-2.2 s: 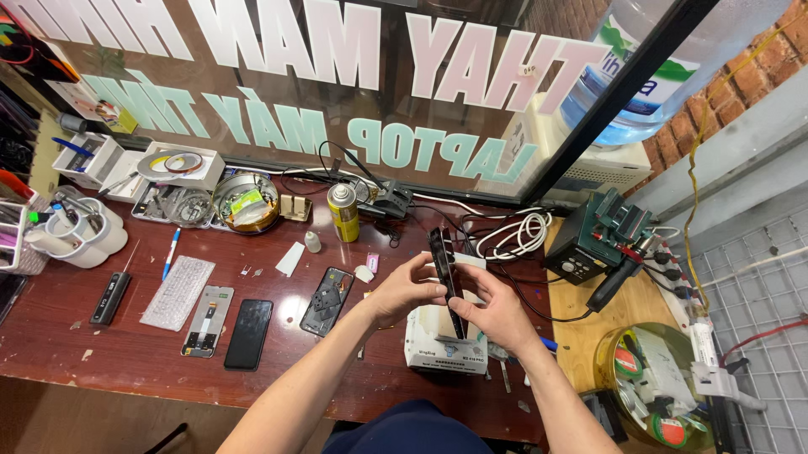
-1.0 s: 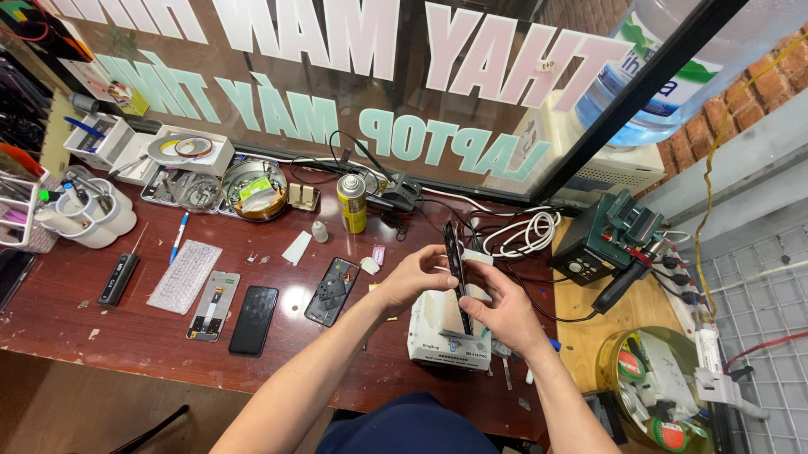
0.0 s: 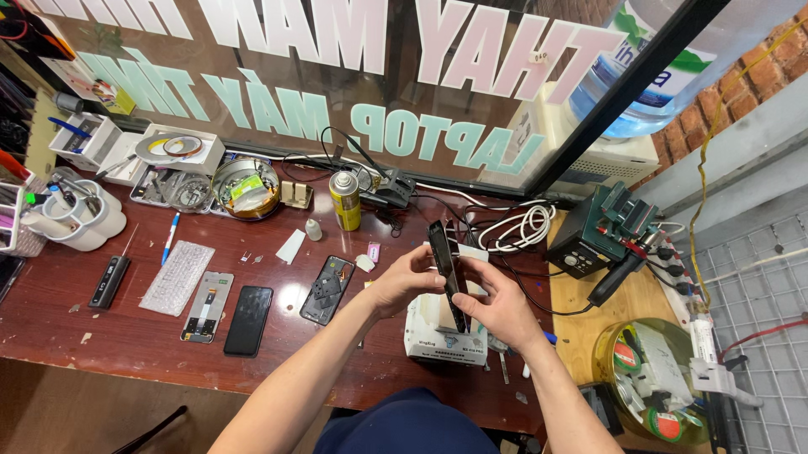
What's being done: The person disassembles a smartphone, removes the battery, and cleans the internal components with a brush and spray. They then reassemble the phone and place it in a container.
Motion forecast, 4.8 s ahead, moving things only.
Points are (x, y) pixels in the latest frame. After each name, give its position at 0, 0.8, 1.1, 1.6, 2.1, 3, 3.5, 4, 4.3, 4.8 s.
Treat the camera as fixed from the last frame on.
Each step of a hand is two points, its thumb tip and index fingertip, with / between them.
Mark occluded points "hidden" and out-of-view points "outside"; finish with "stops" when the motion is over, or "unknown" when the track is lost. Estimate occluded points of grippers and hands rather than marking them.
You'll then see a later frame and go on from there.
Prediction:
black phone mid-frame: (446, 275) (466, 275) (494, 273) (502, 274) (492, 276) (481, 276) (488, 271) (448, 273) (440, 268) (406, 257)
left hand: (441, 281)/(449, 254) (471, 280)/(459, 252) (455, 249)/(463, 260) (482, 337)/(481, 323) (487, 327)/(487, 319) (484, 319)/(479, 315) (454, 280)/(457, 272) (451, 280)/(462, 256) (431, 275)/(453, 251) (400, 263)/(416, 248)
right hand: (456, 298)/(460, 260) (475, 291)/(467, 260) (525, 283)/(481, 268) (532, 292)/(477, 266) (521, 293)/(481, 269) (505, 287)/(477, 275) (520, 282)/(476, 262) (461, 294)/(464, 254) (462, 293)/(472, 251) (482, 276)/(487, 250)

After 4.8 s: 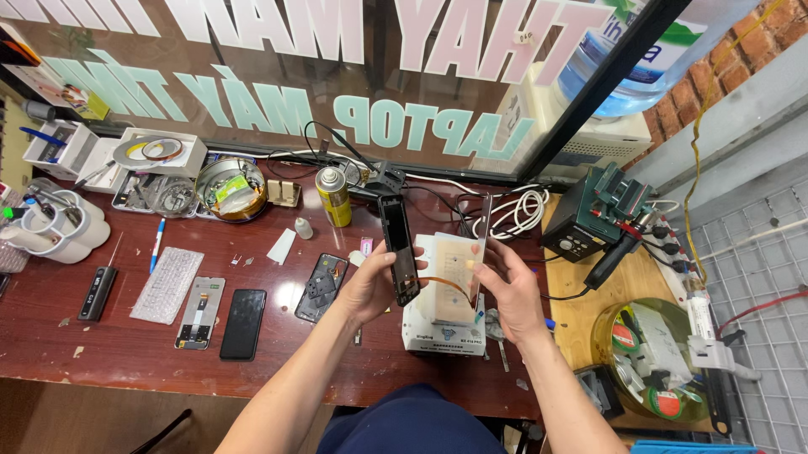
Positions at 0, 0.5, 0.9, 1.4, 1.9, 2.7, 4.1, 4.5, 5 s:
black phone mid-frame: (399, 250) (374, 251) (392, 258) (413, 250) (438, 250) (443, 248) (438, 243) (440, 242) (444, 231)
phone display panel with orange flex cable: (482, 250) (473, 268) (457, 293) stops
metal tweezers: (504, 354) (504, 354) (504, 354) (514, 335) (523, 315) (502, 308) (528, 278) (497, 291) (493, 287)
left hand: (394, 255)/(409, 240) (366, 252)/(379, 251) (393, 262)/(403, 254) (405, 257)/(401, 238) (427, 251)/(429, 241) (427, 246)/(434, 235) (428, 256)/(428, 230) (431, 259)/(426, 225) (445, 285)/(441, 234)
right hand: (477, 266)/(481, 239) (473, 269)/(467, 269) (480, 277)/(479, 278) (492, 356)/(495, 346) (513, 320)/(512, 321) (485, 308)/(486, 299) (531, 271)/(504, 272) (493, 282)/(478, 280) (493, 277)/(476, 276)

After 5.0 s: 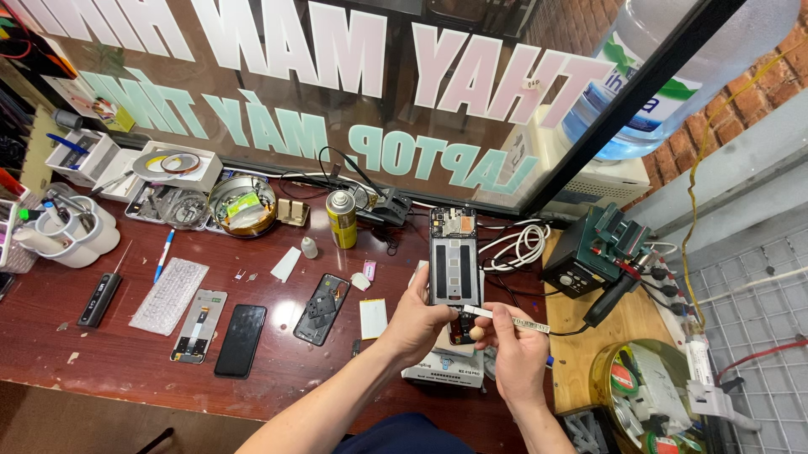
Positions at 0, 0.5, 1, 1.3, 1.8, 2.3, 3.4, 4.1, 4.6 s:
black phone mid-frame: (454, 260) (451, 261) (451, 260) (452, 260) (456, 261) (452, 263) (435, 275) (436, 296) (408, 301)
metal tweezers: (506, 319) (502, 315) (500, 314) (495, 301) (464, 308) (483, 302) (514, 369) (499, 397) (499, 397)
left hand: (454, 314)/(451, 263) (452, 314)/(449, 260) (453, 312)/(450, 264) (457, 314)/(449, 264) (454, 315)/(453, 268) (453, 316)/(447, 266) (429, 316)/(431, 279) (430, 312)/(426, 291) (424, 314)/(408, 277)
right hand: (501, 309)/(484, 306) (499, 305)/(483, 304) (500, 306)/(484, 305) (497, 302)/(486, 300) (464, 317)/(469, 304) (475, 307)/(477, 307) (508, 354)/(509, 353) (448, 294)/(443, 304) (460, 292)/(463, 289)

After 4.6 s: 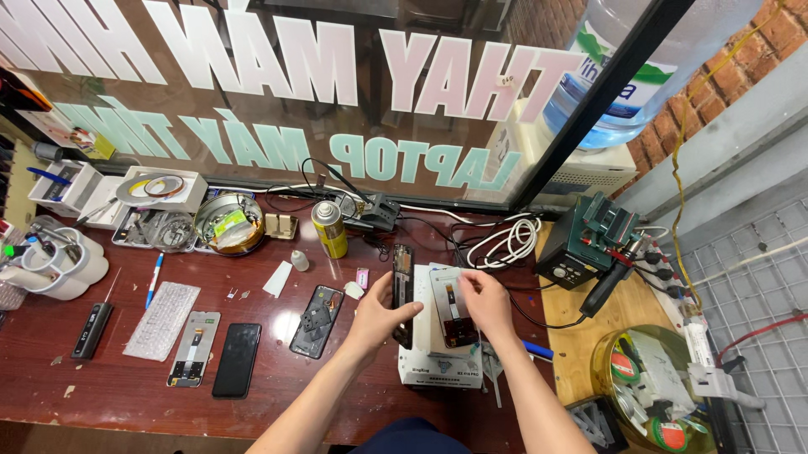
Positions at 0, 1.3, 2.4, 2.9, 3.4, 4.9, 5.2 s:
black phone mid-frame: (403, 296) (394, 297) (400, 302) (407, 300) (418, 281) (409, 265) (400, 258)
phone display panel with orange flex cable: (453, 309) (460, 308) (481, 302) (522, 315) (501, 305) (467, 321) (473, 331)
left hand: (420, 308)/(402, 272) (408, 306)/(400, 275) (409, 306)/(407, 285) (413, 302)/(413, 279) (415, 291)/(425, 265) (411, 282)/(415, 253) (401, 274)/(404, 250)
right hand: (456, 282)/(460, 280) (456, 308)/(472, 312) (471, 288)/(456, 281) (509, 269)/(464, 259) (475, 273)/(468, 244) (456, 297)/(461, 259) (458, 310)/(460, 271)

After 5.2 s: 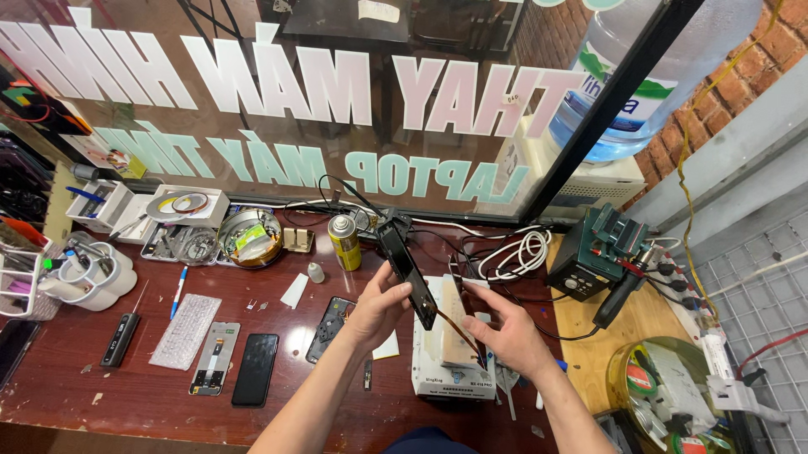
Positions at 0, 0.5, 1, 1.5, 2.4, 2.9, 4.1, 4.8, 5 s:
black phone mid-frame: (408, 272) (427, 293) (441, 307) (437, 305) (443, 310) (446, 315) (459, 310) (452, 320) (449, 322)
phone display panel with orange flex cable: (468, 311) (463, 309) (463, 303) (460, 303) (452, 307) (453, 313) hidden hidden hidden
left hand: (408, 288)/(411, 266) (433, 312)/(431, 275) (448, 332)/(445, 286) (439, 325)/(443, 287) (444, 310)/(447, 291) (443, 315)/(448, 291) (428, 293)/(440, 298) (435, 308)/(442, 308) (432, 307)/(441, 307)
right hand: (464, 322)/(466, 285) (458, 317)/(461, 281) (459, 314)/(463, 278) (455, 314)/(459, 276) (445, 319)/(449, 283) (443, 324)/(446, 287) (459, 322)/(451, 308) (473, 308)/(454, 310) (473, 309)/(453, 311)

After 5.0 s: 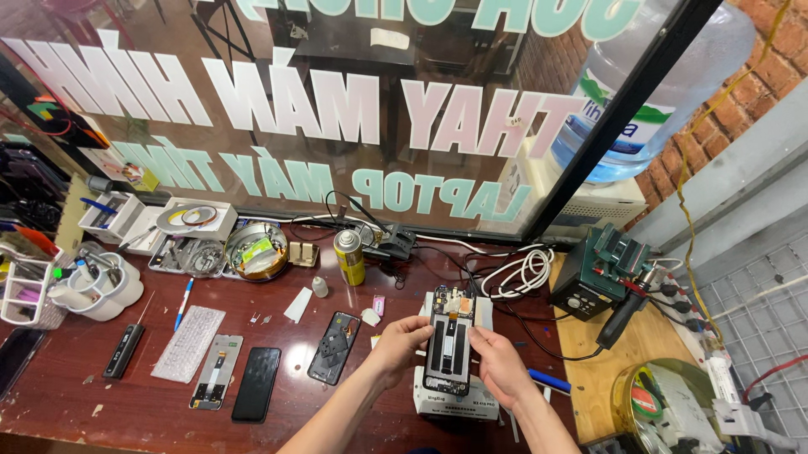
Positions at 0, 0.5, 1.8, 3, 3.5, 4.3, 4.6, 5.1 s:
black phone mid-frame: (449, 342) (448, 344) (460, 347) (466, 339) stops
metal tweezers: (514, 425) (514, 425) (514, 425) (473, 355) (431, 347) stops
left hand: (433, 327)/(441, 327) (430, 338)/(440, 340) (423, 335)/(428, 337) (434, 350)/(429, 340) stops
right hand: (474, 329)/(454, 330) (486, 320)/(471, 317) (501, 342)/(491, 343) (469, 354)/(467, 350) (450, 365)/(444, 356) (442, 370)/(442, 355) (448, 359)/(449, 350) (449, 363)/(445, 354)

